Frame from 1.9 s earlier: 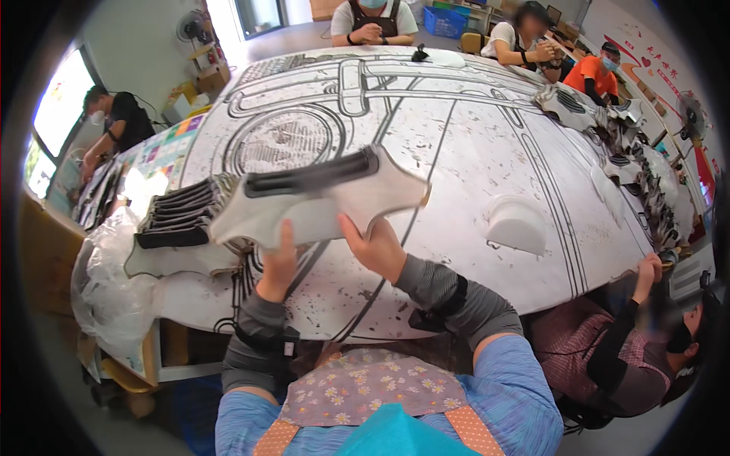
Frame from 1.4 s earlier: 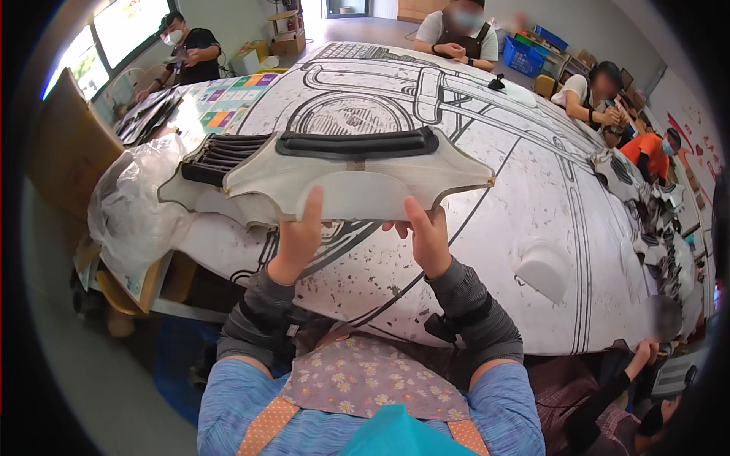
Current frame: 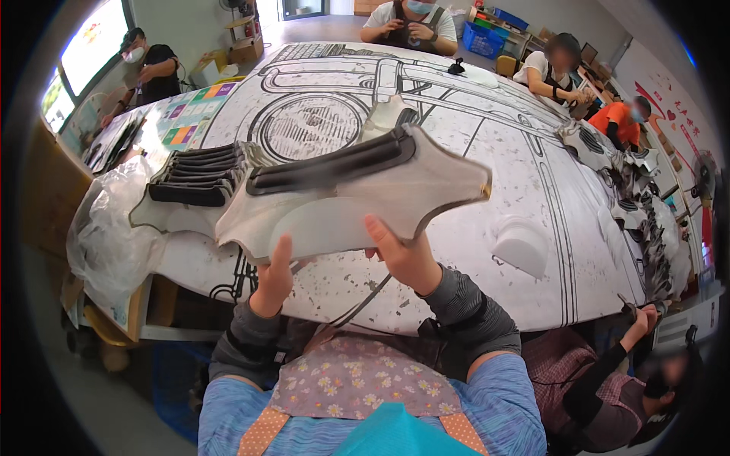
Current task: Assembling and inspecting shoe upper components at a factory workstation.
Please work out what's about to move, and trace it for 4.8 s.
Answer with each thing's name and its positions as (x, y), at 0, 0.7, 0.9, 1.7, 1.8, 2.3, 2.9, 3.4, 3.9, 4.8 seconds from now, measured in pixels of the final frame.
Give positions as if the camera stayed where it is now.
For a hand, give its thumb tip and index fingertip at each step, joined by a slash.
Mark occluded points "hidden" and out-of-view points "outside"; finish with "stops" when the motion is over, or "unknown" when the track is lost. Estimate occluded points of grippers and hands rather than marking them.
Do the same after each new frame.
beige shoe upper with black padded collar: (342, 196) (334, 208) (337, 203) (332, 212) (332, 209) (322, 219) (198, 208) (188, 224) (192, 215) (189, 215)
beige shoe upper with black padded collar: (388, 117) (388, 117) (388, 117) (388, 117) (388, 117) (388, 117) (388, 117) (388, 117) (388, 117) (393, 190)
left hand: (290, 235)/(302, 225) (299, 234)/(300, 222) (287, 236)/(293, 225) (313, 241)/(306, 229) (312, 240)/(305, 228) (294, 245)/(290, 231) (163, 222)/(165, 222) (178, 242)/(176, 255) (208, 212)/(184, 206) (200, 210)/(173, 197)
right hand: (366, 220)/(360, 215) (356, 238)/(356, 223) (355, 242)/(351, 222) (352, 253)/(359, 224) (355, 245)/(364, 217) (352, 242)/(352, 225) (387, 293)/(375, 276) (397, 289)/(389, 276) (393, 215)/(390, 201) (452, 191)/(446, 187)

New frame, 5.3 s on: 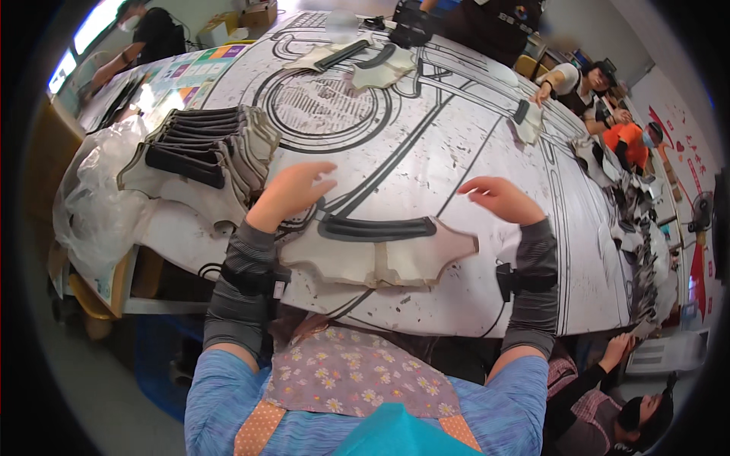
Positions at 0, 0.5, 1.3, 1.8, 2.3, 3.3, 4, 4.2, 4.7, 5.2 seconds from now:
beige shoe upper with black padded collar: (379, 249) (379, 249) (379, 249) (379, 249) (379, 249) (379, 249) (378, 250) (381, 240) (380, 229) (380, 229)
beige shoe upper with black padded collar: (382, 67) (382, 67) (401, 76) (591, 162) (572, 239) stops
white semicircular heel stiffener: hidden hidden hidden hidden hidden (519, 258) (531, 258) (540, 232) (385, 235) (378, 249)
left hand: (330, 182)/(330, 170) (350, 201)/(339, 196) (342, 197)/(335, 192) (328, 193)/(321, 192) (325, 194)/(318, 193) (326, 195)/(322, 193) (333, 213)/(331, 211) (340, 204)/(340, 196) (360, 223)/(347, 225) (357, 244)/(337, 245)
right hand: (471, 197)/(462, 194) (366, 119)/(366, 106) (420, 70)/(421, 65) (641, 142)/(638, 141) (564, 256)/(564, 256) (527, 276)/(544, 264) (545, 280)/(548, 275) (543, 258)/(541, 250) (415, 235)/(426, 246) (412, 252)/(431, 269)

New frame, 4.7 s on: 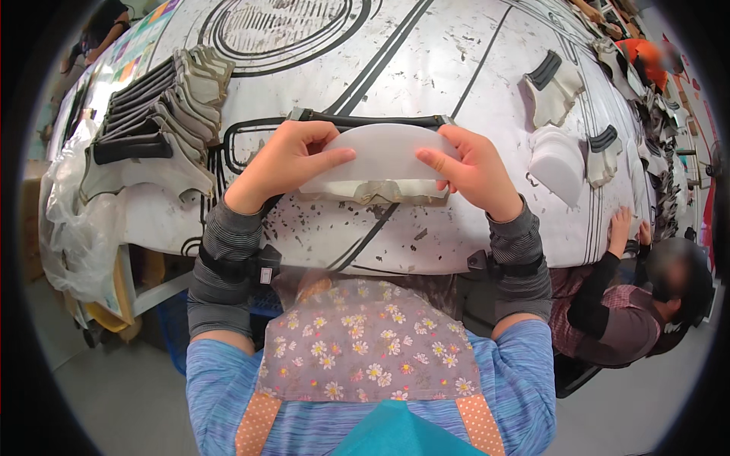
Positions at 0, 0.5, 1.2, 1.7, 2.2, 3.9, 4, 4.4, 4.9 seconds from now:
white semicircular heel stiffener: (382, 153) (377, 171) (375, 179) (375, 181) (375, 182) (375, 178) (376, 179) (375, 179) (369, 173)
left hand: (346, 145)/(330, 149) (348, 171)/(322, 176) (348, 179)/(314, 183) (350, 181)/(315, 182) (353, 183)/(322, 181) (348, 177)/(315, 173) (347, 177)/(315, 172) (346, 177)/(315, 172) (350, 178)/(329, 173)
right hand: (422, 151)/(439, 163) (421, 172)/(448, 191) (414, 187)/(445, 200) (415, 190)/(446, 201) (417, 192)/(441, 203) (418, 185)/(441, 188) (418, 185)/(440, 188) (417, 186)/(436, 188) (384, 183)/(379, 156)

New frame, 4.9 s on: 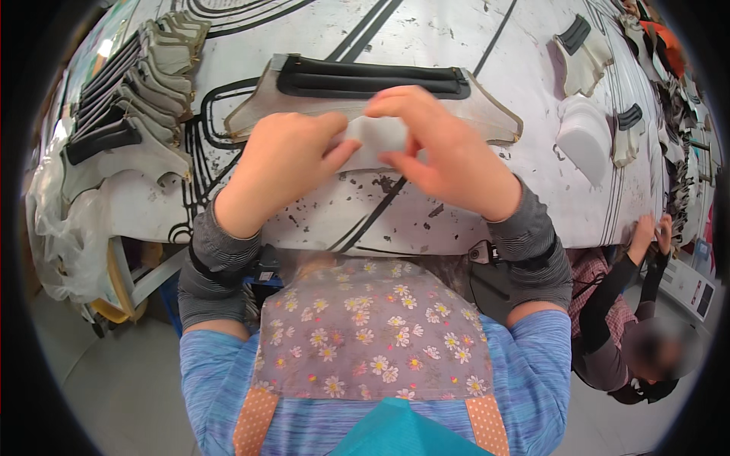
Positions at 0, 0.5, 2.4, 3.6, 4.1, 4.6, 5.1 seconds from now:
beige shoe upper with black padded collar: (374, 108) (374, 108) (373, 128) (393, 61) (406, 39) (412, 39) (428, 45)
white semicircular heel stiffener: (374, 139) (357, 155) (352, 163) (422, 89) (420, 70) (406, 71) (429, 79)
left hand: (351, 147)/(326, 141) (303, 161)/(278, 150) (286, 189)/(311, 171) (331, 74)/(360, 78) (366, 66)/(383, 56) (335, 51)/(375, 66) (389, 73)/(404, 81)
right hand: (393, 154)/(386, 120) (345, 148)/(352, 128) (335, 157)/(338, 139) (349, 149)/(355, 124) (479, 68)/(455, 67) (469, 78)/(452, 72) (453, 81)/(430, 95)

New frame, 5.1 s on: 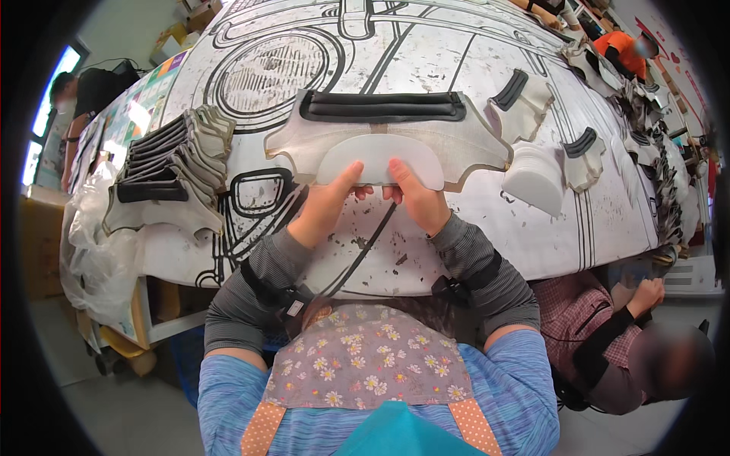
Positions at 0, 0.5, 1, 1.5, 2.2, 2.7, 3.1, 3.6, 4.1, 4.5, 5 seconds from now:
beige shoe upper with black padded collar: (383, 136) (375, 138) (368, 136) (370, 135) (369, 135) (352, 133) (347, 131) (338, 139) (370, 132) (382, 138) (392, 141)
white semicircular heel stiffener: (380, 161) (377, 161) (367, 159) (371, 160) (362, 161) (348, 158) (340, 158) (329, 166) (372, 156) (397, 164) (406, 167)
left hand: (353, 160)/(366, 165) (361, 171)/(369, 170) (368, 170)/(371, 175) (346, 155)/(362, 163) (314, 141)/(339, 141) (315, 141)/(330, 136) (316, 153)/(329, 144) (337, 162)/(343, 154) (325, 151)/(332, 141) (356, 180)/(359, 163) (365, 188)/(366, 167)
right hand: (394, 159)/(382, 172) (376, 172)/(366, 183) (385, 166)/(373, 178) (384, 172)/(374, 178) (392, 163)/(378, 177) (394, 163)/(378, 161) (388, 167)/(373, 170) (380, 176)/(370, 169) (425, 150)/(417, 147) (431, 147)/(423, 142) (418, 154)/(408, 153)

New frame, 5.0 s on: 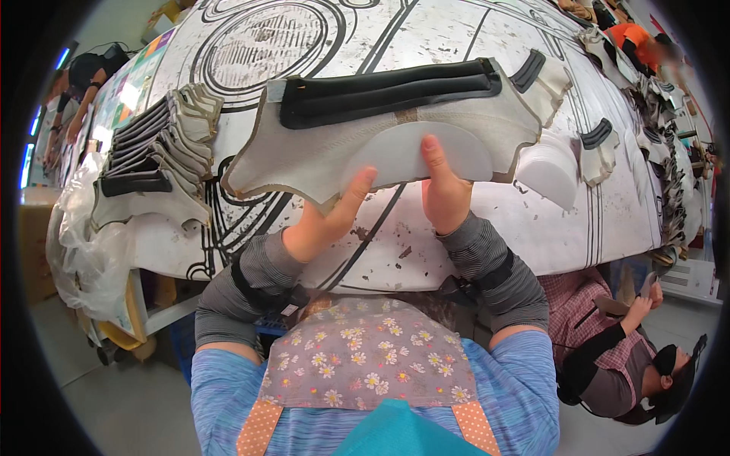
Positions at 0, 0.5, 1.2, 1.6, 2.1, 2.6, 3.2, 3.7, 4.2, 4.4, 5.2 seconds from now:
beige shoe upper with black padded collar: (399, 122) (374, 115) (370, 120) (370, 120) (375, 120) (368, 120) (393, 109) (357, 102) (349, 124) (209, 154) (155, 198)
white semicircular heel stiffener: (415, 153) (383, 140) (370, 150) (373, 147) (378, 148) (365, 139) (389, 134) (365, 139) (346, 158) (236, 197) (158, 215)
left hand: (368, 175)/(369, 151) (338, 141)/(349, 142) (343, 150)/(352, 151) (356, 150)/(365, 160) (348, 147)/(364, 158) (345, 144)/(346, 143) (353, 145)/(344, 149) (323, 143)/(310, 177) (299, 165)/(290, 144) (191, 199)/(179, 173) (132, 221)/(136, 218)
right hand: (430, 138)/(417, 135) (426, 135)/(416, 139) (408, 159)/(398, 173) (398, 151)/(393, 169) (392, 163)/(386, 179) (396, 165)/(394, 161) (412, 149)/(410, 134) (420, 146)/(417, 131) (388, 187)/(391, 161) (369, 252)/(348, 214) (402, 216)/(385, 195)

